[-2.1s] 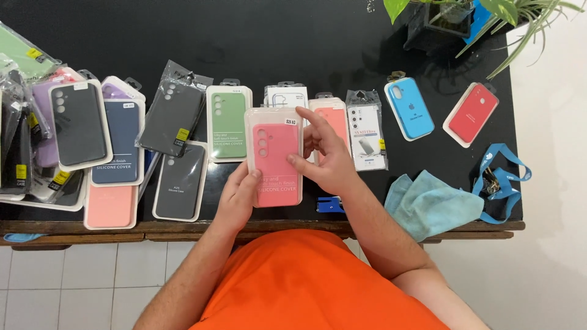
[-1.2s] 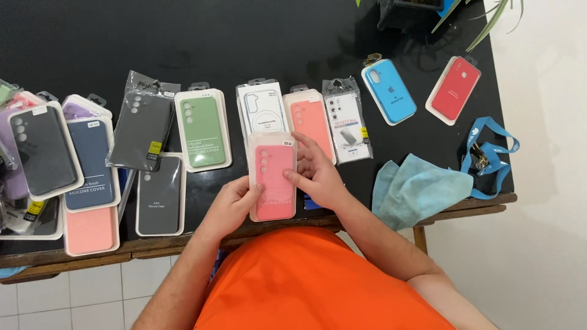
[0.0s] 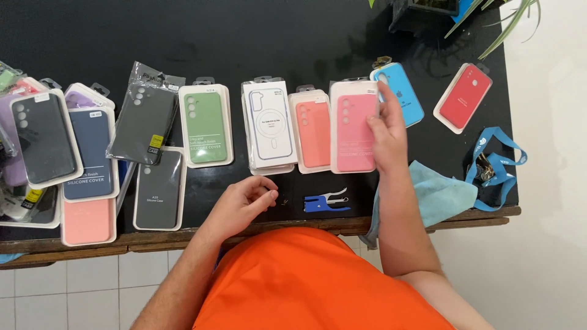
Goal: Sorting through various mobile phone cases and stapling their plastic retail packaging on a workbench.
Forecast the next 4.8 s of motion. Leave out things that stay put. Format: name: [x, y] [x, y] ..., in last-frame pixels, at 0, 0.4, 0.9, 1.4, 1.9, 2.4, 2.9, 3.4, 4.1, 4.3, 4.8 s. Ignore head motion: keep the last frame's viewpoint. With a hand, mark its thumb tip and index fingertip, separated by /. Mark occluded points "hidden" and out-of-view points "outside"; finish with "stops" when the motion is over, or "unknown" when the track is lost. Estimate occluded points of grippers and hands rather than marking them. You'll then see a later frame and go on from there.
pink silicone case in retail pack: [354, 127] [321, 132] stops
purple silicone case in retail pack: [86, 97] [86, 97] [86, 97] [86, 97] [86, 97] [80, 85] [73, 73] outside outside outside outside
navy silicone case in retail pack: [90, 154] [90, 154] [90, 154] [90, 154] [90, 154] [90, 154] [86, 135] outside outside outside [6, 181]
left hand: [274, 195]/[276, 190] [276, 196]/[277, 190] [274, 206]/[276, 197] [154, 241]/[154, 212] outside outside outside outside outside outside outside
right hand: [372, 120]/[380, 84] [328, 123]/[335, 98] [338, 142]/[343, 135] [190, 201]/[191, 195] [71, 148]/[70, 134] [89, 98]/[114, 85] [73, 76]/[85, 57] outside outside outside outside

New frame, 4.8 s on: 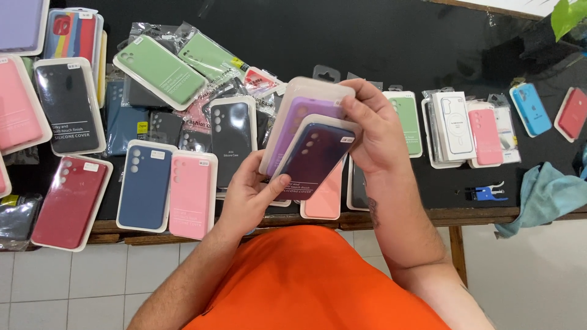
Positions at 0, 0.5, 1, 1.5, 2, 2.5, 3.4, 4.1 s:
purple silicone case in retail pack: [303, 124] [387, 82] [407, 111] [486, 132] [538, 157] [539, 150] [530, 144] [526, 141]
navy silicone case in retail pack: [314, 159] [319, 182] [326, 170] [321, 175] stops
left hand: [286, 176]/[282, 152] [297, 180]/[302, 163] [355, 171]/[356, 142] [468, 183]/[446, 131] [528, 210]/[511, 177] [497, 164]/[530, 174] [521, 181]/[512, 141] [525, 190]/[508, 141]
right hand: [346, 99]/[338, 86] [449, 71]/[428, 56] [467, 92]/[446, 92] [550, 117]/[528, 118] [565, 155]/[581, 121] [570, 144]/outside [564, 179]/[538, 133] [542, 161]/[532, 144]

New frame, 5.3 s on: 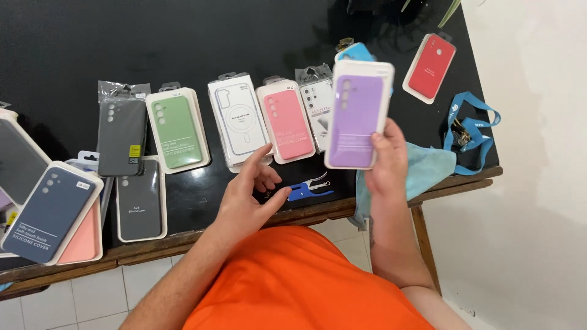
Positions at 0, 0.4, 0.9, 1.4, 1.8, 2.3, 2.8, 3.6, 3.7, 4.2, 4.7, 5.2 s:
purple silicone case in retail pack: [359, 116] [383, 112] [384, 107] [427, 106] [316, 125] [193, 144] [182, 130] [166, 134] stops
navy silicone case in retail pack: [51, 213] [51, 213] [51, 213] [51, 213] hidden hidden hidden [33, 225] [24, 226] [44, 222] stops
black silicone case in retail pack: [16, 158] [16, 158] [16, 158] [16, 158] [16, 158] [16, 158] [16, 158] [27, 161] [39, 157] [58, 161] [46, 149] outside
left hand: [286, 193]/[267, 145] [281, 191]/[268, 153] [277, 190]/[267, 158] [281, 191]/[272, 160] [276, 193]/[262, 157] [216, 179]/[163, 138] [215, 169]/[172, 133] [14, 277]/outside outside outside outside outside
right hand: [373, 134]/[373, 121] [395, 131]/[395, 121] [396, 126]/[395, 115] [436, 129]/[438, 118] [334, 140]/[335, 124] [209, 175]/[214, 109] [194, 165]/[202, 114] [7, 164]/[34, 122] [12, 163]/[40, 117] [11, 155]/[46, 125] [23, 139]/[25, 110] outside

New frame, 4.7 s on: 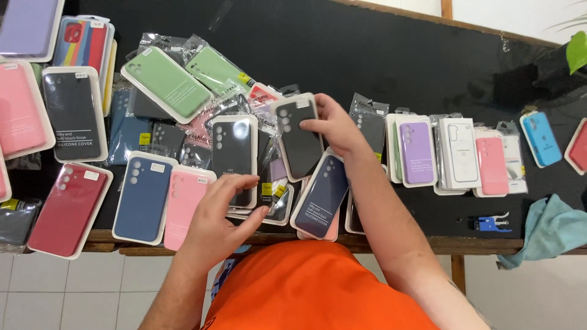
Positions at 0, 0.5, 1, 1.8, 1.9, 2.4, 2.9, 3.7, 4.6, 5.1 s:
black silicone case in retail pack: [300, 137] [301, 188] [296, 216] [288, 210] [291, 209] [317, 203] [310, 210] [386, 207] [442, 234] [470, 243]
red silicone case in retail pack: [263, 94] [263, 94] [265, 98] [334, 52] [352, 60] [355, 135] [400, 159] [535, 203] outside [526, 223]
lavender case in clear plastic bag: [274, 151] [274, 151] [274, 151] [326, 90] [342, 97] [323, 154] [327, 164] [412, 165] [486, 202] [525, 221]
left hand: [263, 213]/[257, 179] [288, 209]/[287, 190] [283, 229]/[286, 216] [275, 220]/[280, 208] [273, 216]/[278, 209] [301, 198]/[308, 189] [294, 203]/[291, 200] [373, 205]/[365, 191] [429, 224]/[432, 203] [505, 232]/[473, 181]
right hand: [298, 125]/[301, 101] [303, 186]/[306, 134] [276, 96]/[286, 89] [354, 56]/[375, 38] [374, 61]/[387, 47] [338, 146]/[360, 125] [416, 140]/[419, 134] [533, 181]/[534, 168] [576, 195]/[581, 170] [555, 204]/[516, 172]

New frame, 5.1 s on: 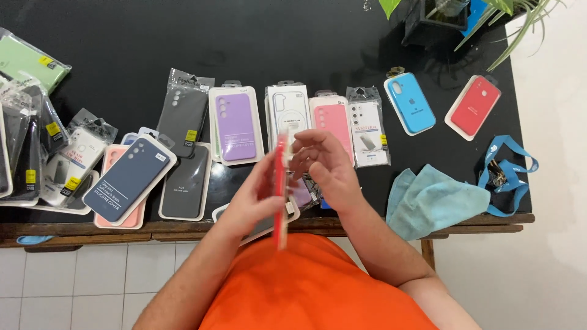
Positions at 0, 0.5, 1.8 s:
red silicone case in retail pack: [281, 191] [273, 185] [257, 173]
left hand: [288, 205]/[279, 151] [253, 186]/[289, 170] [255, 176]/[249, 154]
right hand: [313, 167]/[298, 135] [287, 175]/[289, 161] [343, 221]/[340, 190]

